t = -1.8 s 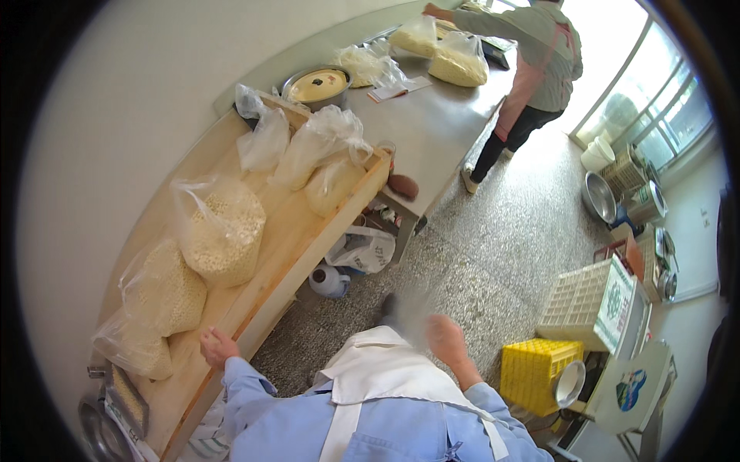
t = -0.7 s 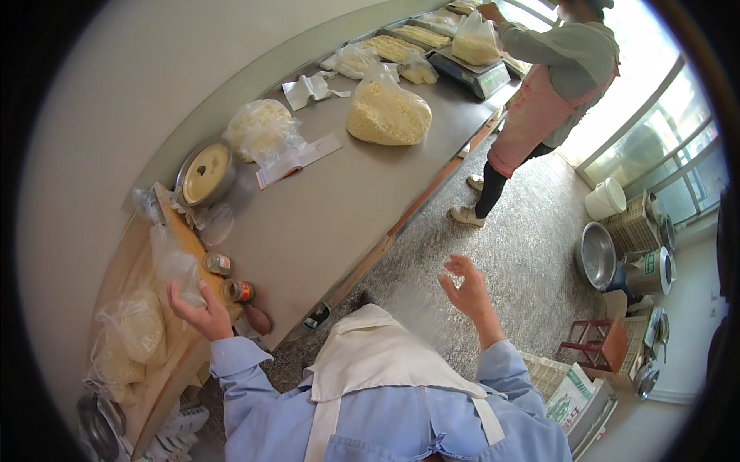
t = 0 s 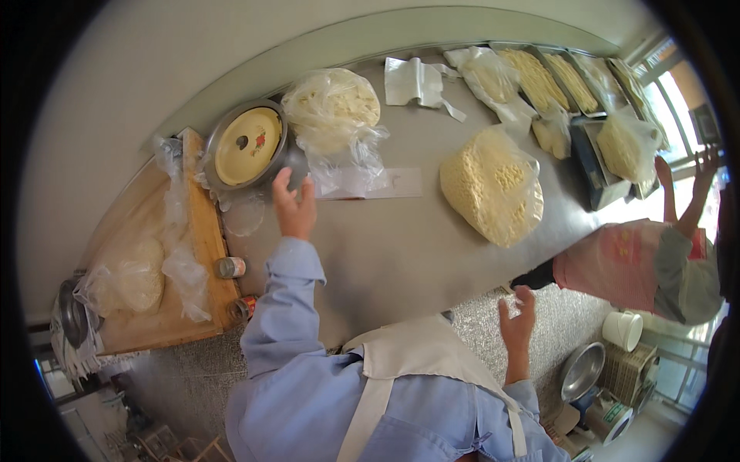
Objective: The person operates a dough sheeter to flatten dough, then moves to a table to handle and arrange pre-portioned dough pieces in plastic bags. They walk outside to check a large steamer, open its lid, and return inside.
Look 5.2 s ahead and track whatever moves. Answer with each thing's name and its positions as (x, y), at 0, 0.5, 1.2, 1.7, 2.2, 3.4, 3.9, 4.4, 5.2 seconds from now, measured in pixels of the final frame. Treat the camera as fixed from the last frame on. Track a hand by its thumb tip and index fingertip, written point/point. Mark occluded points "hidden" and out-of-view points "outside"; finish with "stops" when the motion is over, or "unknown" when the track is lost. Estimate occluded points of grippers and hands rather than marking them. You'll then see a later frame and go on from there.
plastic bag of flat dough pieces: (332, 109) (334, 106) (343, 100) (421, 132) (329, 451) outside outside (140, 448) (101, 409)
plastic bag of small dough pellets: (493, 187) (490, 182) (492, 181) (498, 202) (504, 215) (157, 431) (115, 387) (93, 359) (96, 342)
left hand: (306, 181)/(286, 169) (328, 105)/(304, 100) (363, 64)/(351, 81) outside unknown
right hand: (503, 300)/(522, 286) (520, 198)/(538, 186) (557, 200)/(550, 206) (552, 213)/(548, 220) (552, 186)/(558, 203) (110, 459)/(105, 437) (66, 392)/(64, 380) (60, 359)/(60, 351) (76, 337)/(77, 337)

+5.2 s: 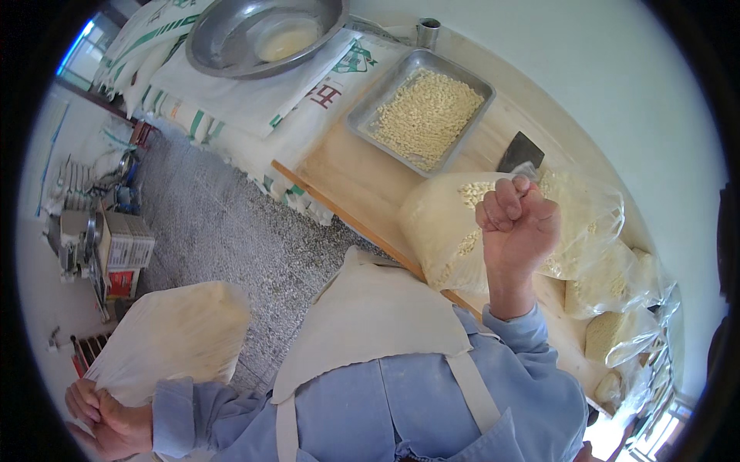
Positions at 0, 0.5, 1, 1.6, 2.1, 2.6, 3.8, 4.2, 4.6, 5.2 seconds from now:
plastic bag of flat dough pieces: (176, 338) (189, 232) (427, 119) (569, 145) (547, 136) (547, 136) (547, 136) (547, 136) (547, 136) hidden
plastic bag of small dough pellets: (453, 229) (429, 198) (439, 194) stops
right hand: (523, 195)/(529, 201) (455, 195)/(469, 194) (543, 282)/(548, 278) (558, 324)/(558, 322) (534, 327)/(537, 325) (509, 333)/(512, 331) (487, 384)/(491, 383) (489, 444)/(491, 444) (525, 444)/(526, 444) (604, 433)/(606, 431)

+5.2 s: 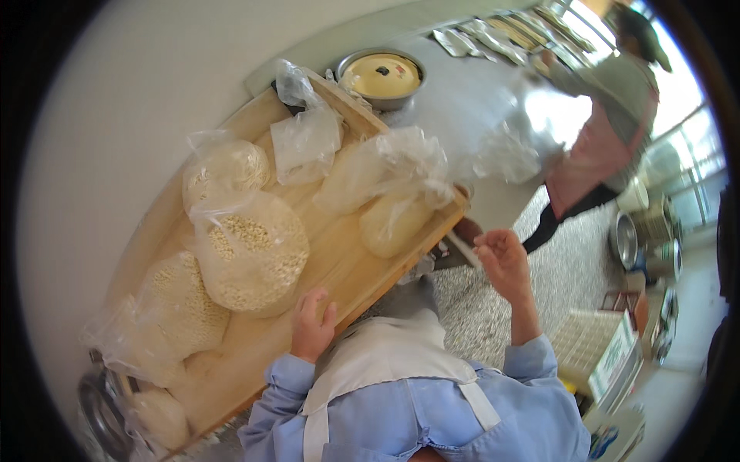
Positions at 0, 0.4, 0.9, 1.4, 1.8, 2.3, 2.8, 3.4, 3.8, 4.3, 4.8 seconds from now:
large plastic bag of small dough pellets: (252, 252) (252, 252) (252, 252) (252, 252) (252, 252) (252, 252) (252, 252) (252, 252) (252, 252) (231, 252) (223, 248)
metal basin with yellow enamel lid: (380, 77) (380, 77) (380, 77) (382, 76) (368, 63) (456, 99) (481, 160) (456, 222) (438, 236) (407, 243) (380, 250)
left hand: (331, 307)/(323, 297) (318, 306)/(311, 309) (315, 311)/(311, 314) (319, 308)/(316, 309) (319, 306)/(312, 306) (327, 301)/(309, 296) (340, 297)/(322, 288) (296, 326)/(287, 318) (301, 275)/(305, 269) (270, 273)/(261, 271) (263, 269)/(262, 265)
right hand: (482, 246)/(485, 235) (425, 115)/(427, 118) (407, 102)/(404, 110) (405, 98)/(403, 99) (419, 207)/(419, 209) (491, 137)/(487, 134) (529, 209)/(524, 199) (523, 265)/(533, 231) (513, 280)/(523, 247) (505, 282)/(502, 279) (478, 281)/(475, 266)

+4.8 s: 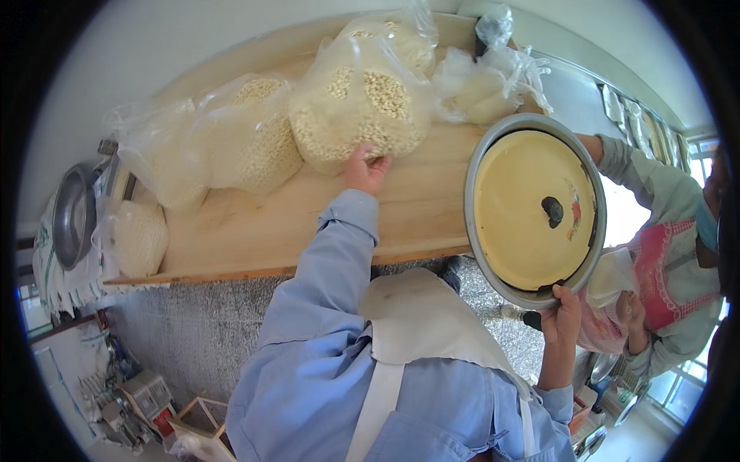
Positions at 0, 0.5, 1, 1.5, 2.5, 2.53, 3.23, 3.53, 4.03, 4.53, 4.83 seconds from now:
large plastic bag of small dough pellets: (360, 106) (368, 111) (368, 111) (368, 111) (368, 111) (368, 111) (380, 111) (355, 110) (243, 180) (233, 197) (233, 201)
plastic bag of small dough pellets: (249, 135) (249, 135) (249, 135) (257, 128) (260, 82) stops
metal basin with yellow enamel lid: (535, 210) (512, 206) (502, 219) (501, 203) (506, 194) (506, 195) (508, 200) (508, 197) (464, 160) (400, 153) (389, 152)
left hand: (382, 151)/(376, 148) (351, 217)/(346, 209) (317, 244)/(314, 236) (297, 177)/(284, 169) (311, 85)/(297, 60) (329, 75)/(317, 41) (373, 43)/(366, 53) (303, 38)/(289, 64) (153, 150)/(157, 165) (142, 175)/(151, 187) (144, 173)/(152, 177)
right hand: (557, 287)/(558, 275) (550, 276)/(549, 269) (544, 283)/(542, 273) (538, 280)/(538, 266) (525, 299)/(529, 286) (525, 298)/(528, 286) (514, 299)/(515, 288) (514, 297)/(515, 285) (497, 246)/(495, 236) (427, 205)/(425, 202) (412, 202)/(408, 199)

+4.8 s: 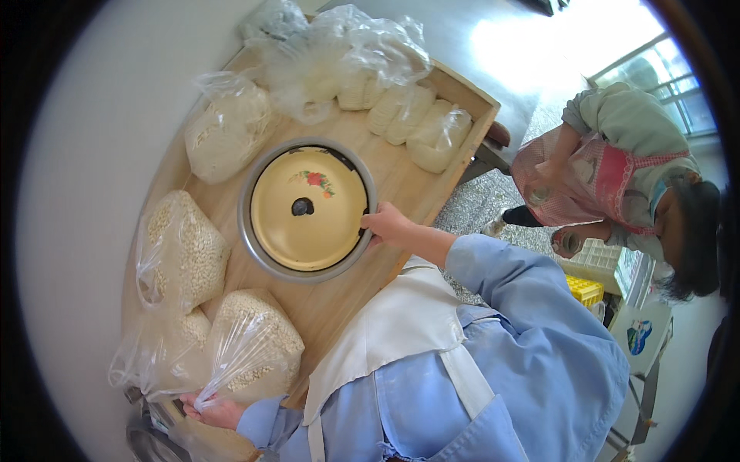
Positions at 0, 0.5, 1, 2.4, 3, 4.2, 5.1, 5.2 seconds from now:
left hand: (182, 397)/(189, 392) (195, 381)/(204, 388) (210, 376)/(205, 387) (383, 304)/(374, 274) (407, 293)/(407, 260) (597, 237)/(604, 217) (574, 187)/(559, 175) (557, 179)/(539, 171)
right hand: (361, 221)/(356, 220) (368, 228)/(377, 216) (378, 277)/(378, 265) (513, 306)/(507, 300) (502, 317)/(497, 312) (602, 278)/(600, 276) (613, 176)/(609, 176) (612, 174)/(608, 174)

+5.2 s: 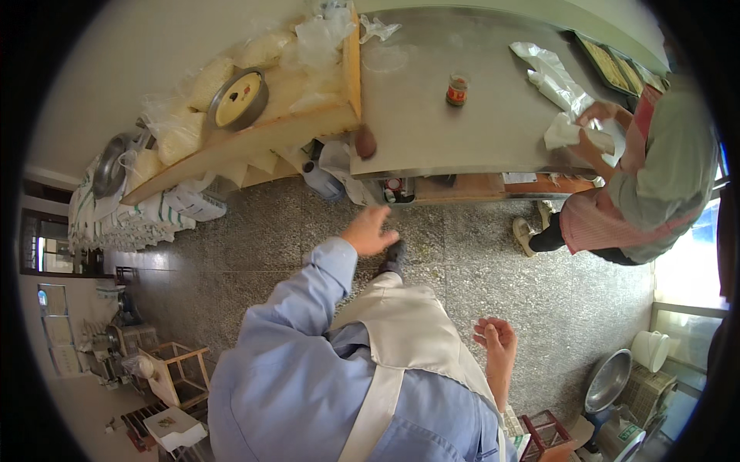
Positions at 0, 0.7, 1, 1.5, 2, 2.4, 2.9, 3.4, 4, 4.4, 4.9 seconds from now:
reddish-brown sweet potato: (364, 141) (372, 136) (274, 86) (287, 121) (289, 105) hidden hidden hidden hidden hidden hidden
left hand: (394, 235)/(386, 210) (382, 150)/(371, 134) (284, 95)/(269, 87) (289, 135)/(279, 123) (368, 123)/(365, 104) (443, 232)/(443, 221) (508, 235)/(501, 227) (641, 295)/(641, 291) (641, 270)/(637, 259) (693, 280)/(696, 272) (716, 262)/(717, 255)
right hand: (490, 326)/(488, 322) (455, 231)/(452, 231) (441, 200)/(440, 201) (443, 208)/(441, 208) (449, 240)/(439, 231) (526, 343)/(509, 326) (594, 339)/(585, 324) (646, 336)/(641, 327) (689, 315)/(686, 312) (690, 322)/(688, 323) (709, 275)/(707, 275)

